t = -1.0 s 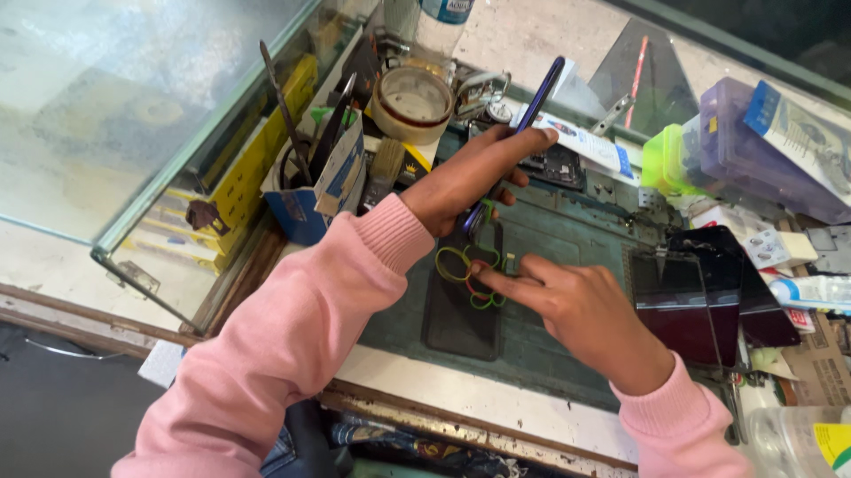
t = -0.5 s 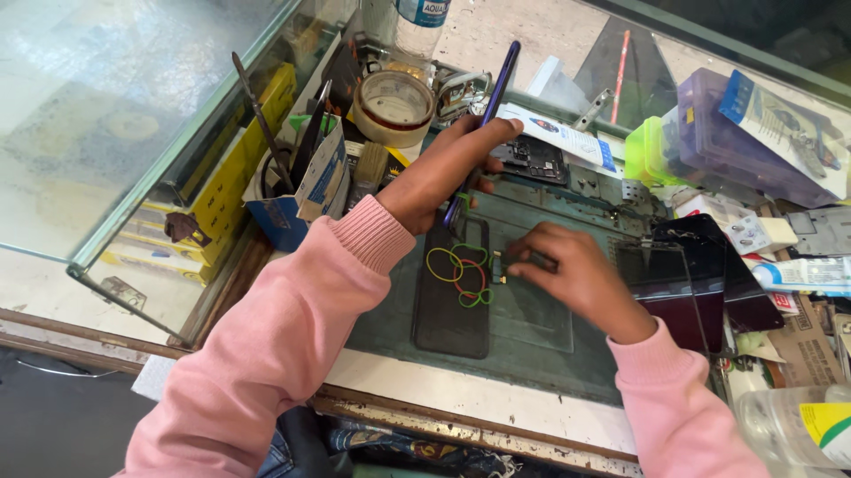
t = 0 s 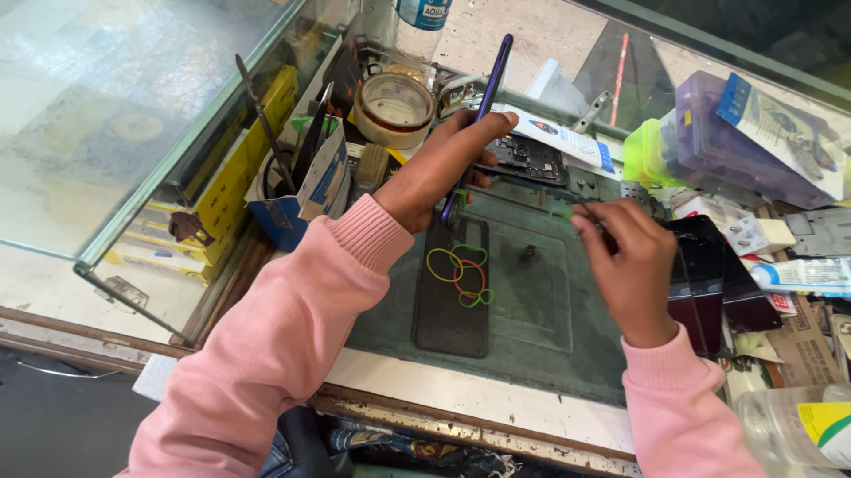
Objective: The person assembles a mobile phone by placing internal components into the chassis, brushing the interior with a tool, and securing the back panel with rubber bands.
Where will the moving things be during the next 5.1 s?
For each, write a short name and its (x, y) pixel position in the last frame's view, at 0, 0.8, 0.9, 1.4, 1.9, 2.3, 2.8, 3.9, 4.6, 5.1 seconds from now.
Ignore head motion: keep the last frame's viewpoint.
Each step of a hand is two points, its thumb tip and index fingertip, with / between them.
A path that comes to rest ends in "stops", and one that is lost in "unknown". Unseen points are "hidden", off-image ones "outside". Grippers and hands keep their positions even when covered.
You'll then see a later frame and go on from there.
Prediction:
blue-purple smartphone: (480, 123) (502, 155) (516, 167) (516, 185) (512, 188) (518, 195) (515, 186) (508, 169) (516, 188) (521, 197)
thin red-handled tool: hidden hidden hidden (530, 283) (532, 281) (534, 279) (529, 303) hidden (600, 263) (583, 250)
green rubber band: (459, 197) (490, 225) (503, 241) (507, 261) (500, 259) (499, 262) (512, 259) (497, 240) (489, 254) (496, 265)
small black phone component: (545, 247) (618, 216) stops
left hand: (507, 119)/(499, 131) (512, 127)/(531, 146) (536, 151)/(538, 154) (543, 169)/(538, 174) (536, 166)/(535, 177) (540, 176)/(538, 185) (533, 161)/(532, 171) (516, 139)/(523, 162) (534, 169)/(532, 177) (540, 170)/(538, 187)
right hand: (571, 220)/(577, 210) (522, 247)/(531, 225) (519, 252)/(529, 230) (519, 277)/(529, 263) (515, 274)/(523, 257) (516, 276)/(522, 264) (514, 283)/(526, 275) (540, 265)/(529, 240) (533, 282)/(520, 262) (523, 288)/(512, 275)

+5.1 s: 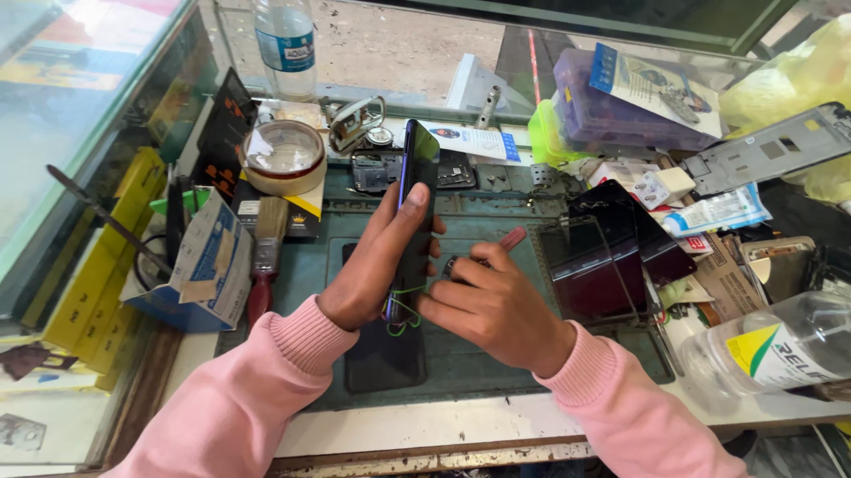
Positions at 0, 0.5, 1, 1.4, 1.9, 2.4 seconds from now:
blue-purple smartphone: (414, 219) (395, 213) (405, 220) (397, 216) (375, 207) (343, 182)
thin red-handled tool: (487, 255) (493, 257) (476, 289) (495, 290) (497, 294) (481, 316)
left hand: (417, 191)/(432, 202) (397, 177)/(415, 182) (422, 190)/(392, 182) (410, 184)/(356, 172) (369, 157)/(383, 161) (307, 133)/(362, 163)
right hand: (439, 310)/(424, 301) (444, 309)/(429, 302) (418, 327)/(425, 320) (418, 326)/(444, 317) (425, 313)/(442, 313) (427, 303)/(459, 320)

